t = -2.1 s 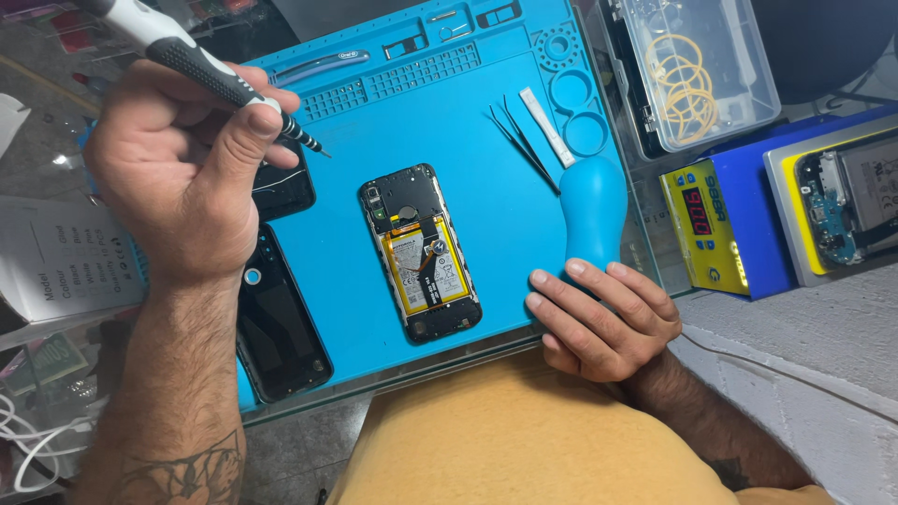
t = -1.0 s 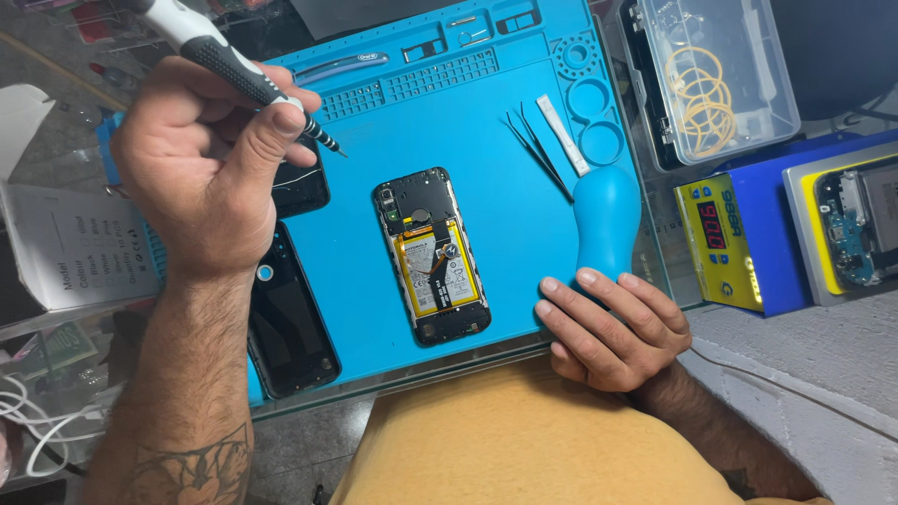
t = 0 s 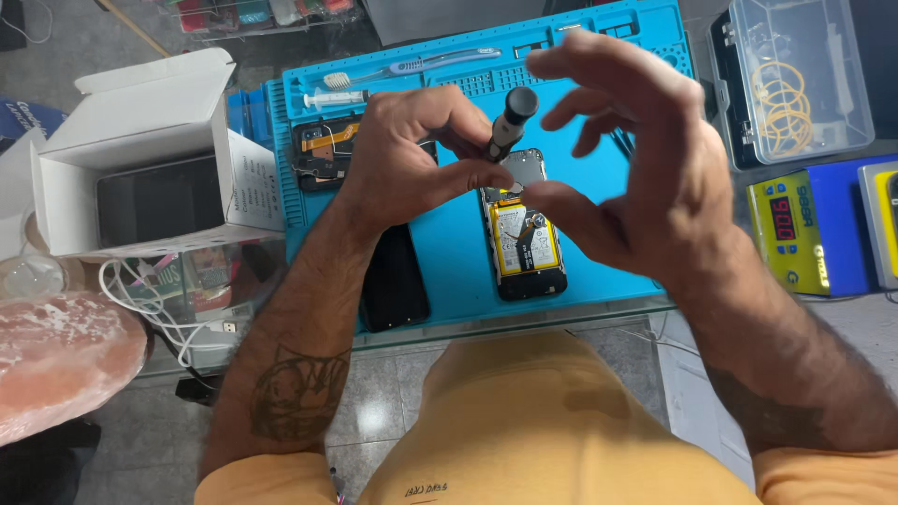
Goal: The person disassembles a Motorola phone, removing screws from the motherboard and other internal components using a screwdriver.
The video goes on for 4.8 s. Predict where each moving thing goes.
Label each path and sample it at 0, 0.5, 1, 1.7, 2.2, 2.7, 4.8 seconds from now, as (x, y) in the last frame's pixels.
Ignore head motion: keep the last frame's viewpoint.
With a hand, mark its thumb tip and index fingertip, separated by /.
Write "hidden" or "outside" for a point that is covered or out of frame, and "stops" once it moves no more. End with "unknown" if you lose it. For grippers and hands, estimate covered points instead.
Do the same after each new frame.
black and white precision screwdriver: (508, 129) (503, 131) (500, 138) (496, 134) (495, 135) (494, 137) (463, 122)
opened phone with silver battery and blue circuit board: (892, 210) hidden hidden hidden hidden hidden outside
left hand: (513, 181)/(488, 149) (511, 171)/(474, 149) (511, 172)/(475, 154) (513, 174)/(474, 151) (512, 171)/(475, 149) (516, 174)/(505, 135) (495, 168)/(481, 145)
right hand: (518, 184)/(575, 65) (479, 157)/(497, 90) (477, 157)/(492, 103) (476, 155)/(488, 102) (473, 154)/(484, 105) (461, 164)/(479, 96) outside

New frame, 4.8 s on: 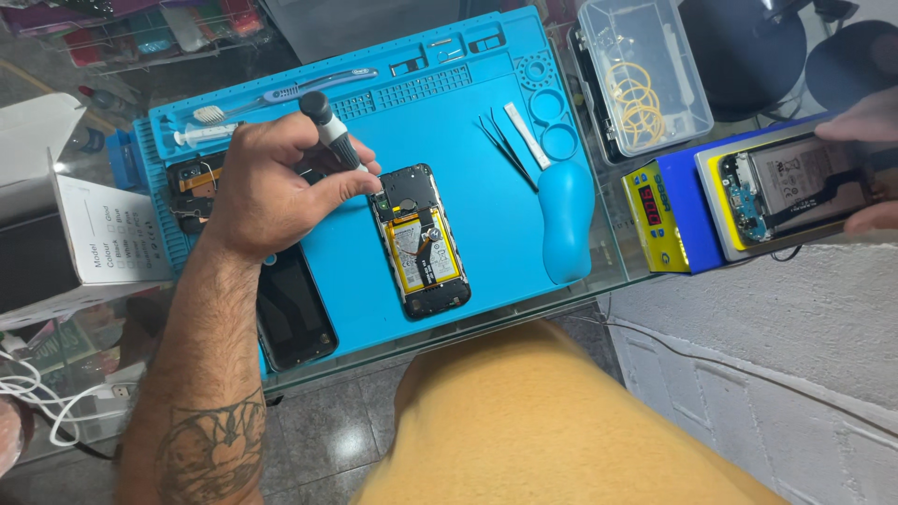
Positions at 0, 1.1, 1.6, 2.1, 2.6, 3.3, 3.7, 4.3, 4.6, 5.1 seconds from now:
black and white precision screwdriver: (337, 137) (349, 135) (350, 133) (348, 137) (346, 141) (339, 161) stops
opened phone with silver battery and blue circuit board: (800, 182) (816, 183) (807, 142) (796, 95) (682, 67) (658, 86) (661, 94) (654, 97) stops
left hand: (380, 180)/(361, 159) (388, 184)/(364, 163) (387, 184)/(363, 162) (386, 185)/(359, 165) (384, 188)/(364, 166) (382, 189)/(373, 174) stops
right hand: (848, 227)/(821, 126) (816, 167)/(812, 68) unknown

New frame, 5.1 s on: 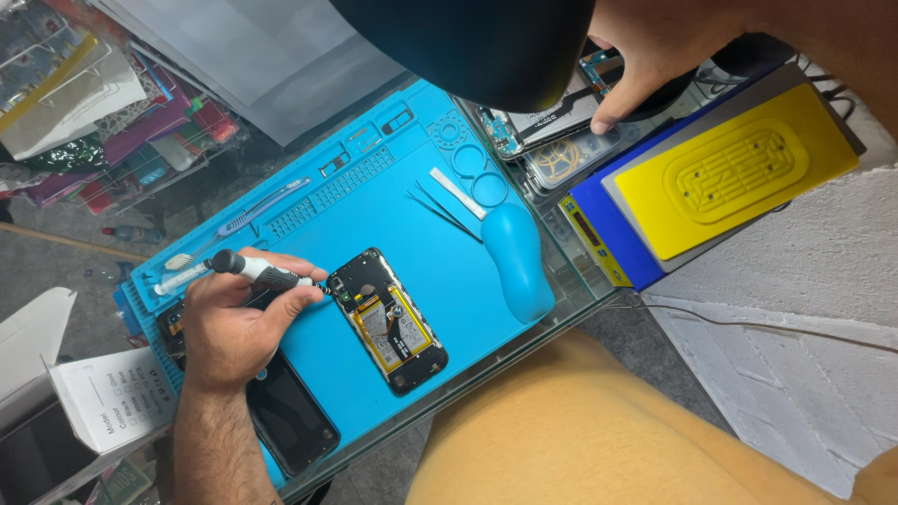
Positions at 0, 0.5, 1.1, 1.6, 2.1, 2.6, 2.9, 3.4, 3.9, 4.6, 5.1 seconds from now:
black and white precision screwdriver: (267, 274) (268, 273) (265, 273) (288, 242) (264, 257) (266, 265) (264, 280) (257, 282) (254, 286) (265, 272) (254, 277)
opened phone with silver battery and blue circuit board: (553, 111) (546, 111) (526, 91) stops
left hand: (319, 285)/(312, 277) (319, 283)/(313, 277) (320, 285)/(308, 274) (327, 277)/(301, 261) (312, 281)/(292, 272) (291, 280)/(298, 270) (278, 301)/(287, 252) (293, 291)/(273, 279) (282, 306)/(287, 274) (303, 279)/(281, 266) (295, 292)/(299, 274)
right hand: (603, 140)/(565, 61) (583, 141)/(554, 57) (647, 150)/(676, 151) (240, 294)/(221, 221) (217, 287)/(222, 250) (229, 296)/(237, 254) (227, 308)/(240, 272) (240, 333)/(244, 260) (226, 297)/(219, 281) (234, 318)/(232, 258) (221, 330)/(196, 266)

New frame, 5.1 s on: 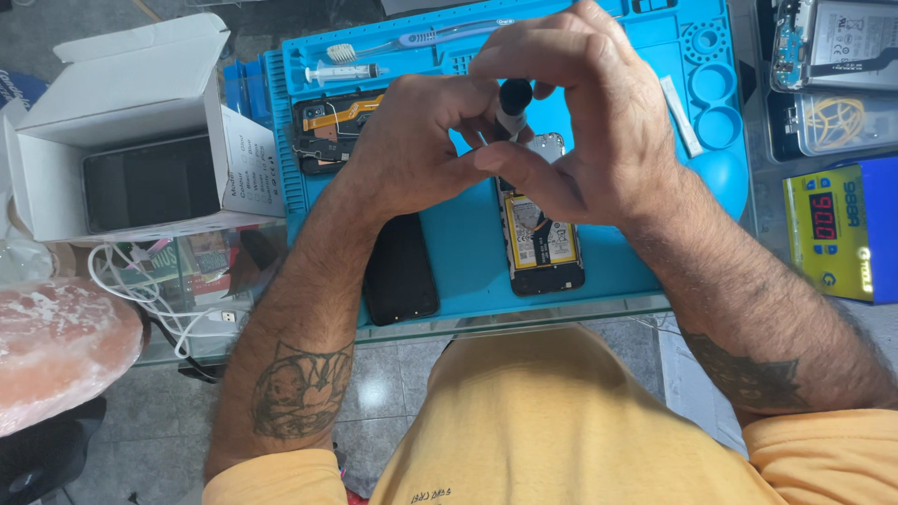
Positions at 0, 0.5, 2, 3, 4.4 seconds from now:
black and white precision screwdriver: (512, 115) (513, 131) (507, 121) (509, 113) (484, 70)
left hand: (527, 155)/(516, 139) (530, 171)/(527, 115) (527, 168)/(524, 135) (526, 154)/(514, 140) (504, 115)/(500, 90)
right hand: (485, 153)/(491, 68) (522, 108)/(499, 93) (510, 111)/(483, 87) (472, 142)/(495, 71) (550, 40)/(533, 13)

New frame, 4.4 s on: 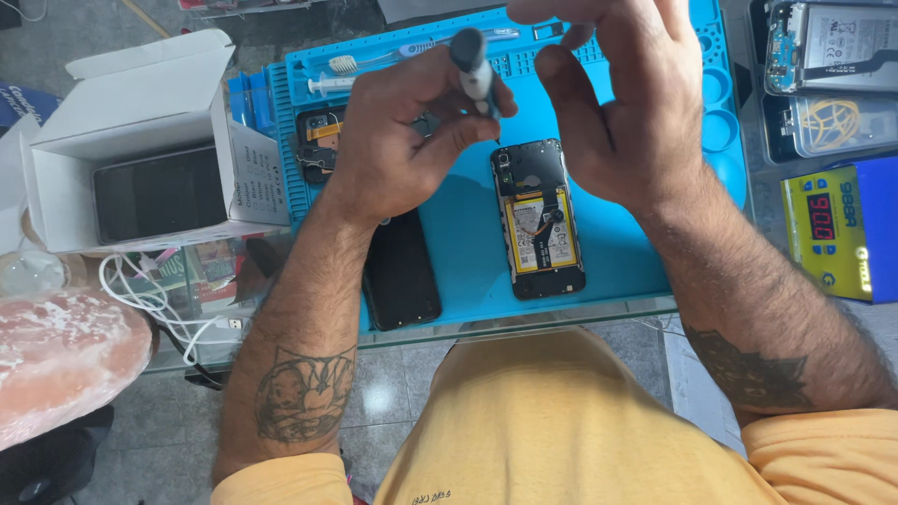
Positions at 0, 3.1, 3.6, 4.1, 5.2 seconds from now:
black and white precision screwdriver: (478, 81) (413, 47) (413, 44) (417, 46) (460, 87)
left hand: (499, 125)/(495, 100) (444, 71)/(431, 47) (445, 68)/(433, 51) (451, 73)/(437, 50) (497, 140)/(480, 109)

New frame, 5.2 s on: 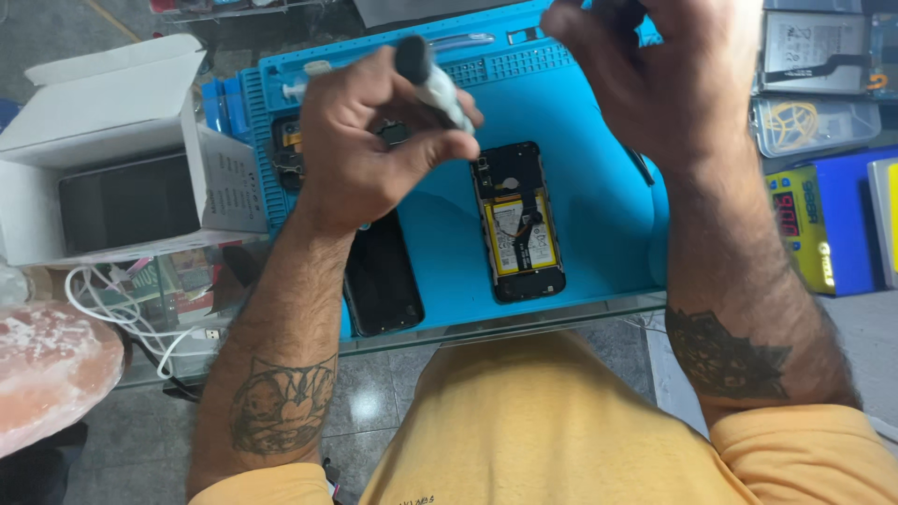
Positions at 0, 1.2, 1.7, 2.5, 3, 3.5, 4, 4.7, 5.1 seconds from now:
black and white precision screwdriver: (438, 93) (484, 165) (489, 166) (478, 155) (487, 160) (482, 155) (480, 159) (486, 155) (494, 159)
left hand: (476, 144)/(458, 114) (504, 191)/(469, 172) (501, 199)/(480, 170) (505, 197)/(499, 164) (521, 211)/(504, 161) (517, 198)/(498, 162) (498, 208)/(494, 183) (503, 192)/(492, 187) (502, 203)/(477, 187)
right hand: (540, 45)/(552, 24) (452, 194)/(468, 151) (451, 199)/(473, 146) (482, 223)/(484, 105) (462, 200)/(487, 130) (464, 213)/(491, 116) (467, 202)/(460, 136) (461, 202)/(462, 136) (488, 178)/(471, 133)

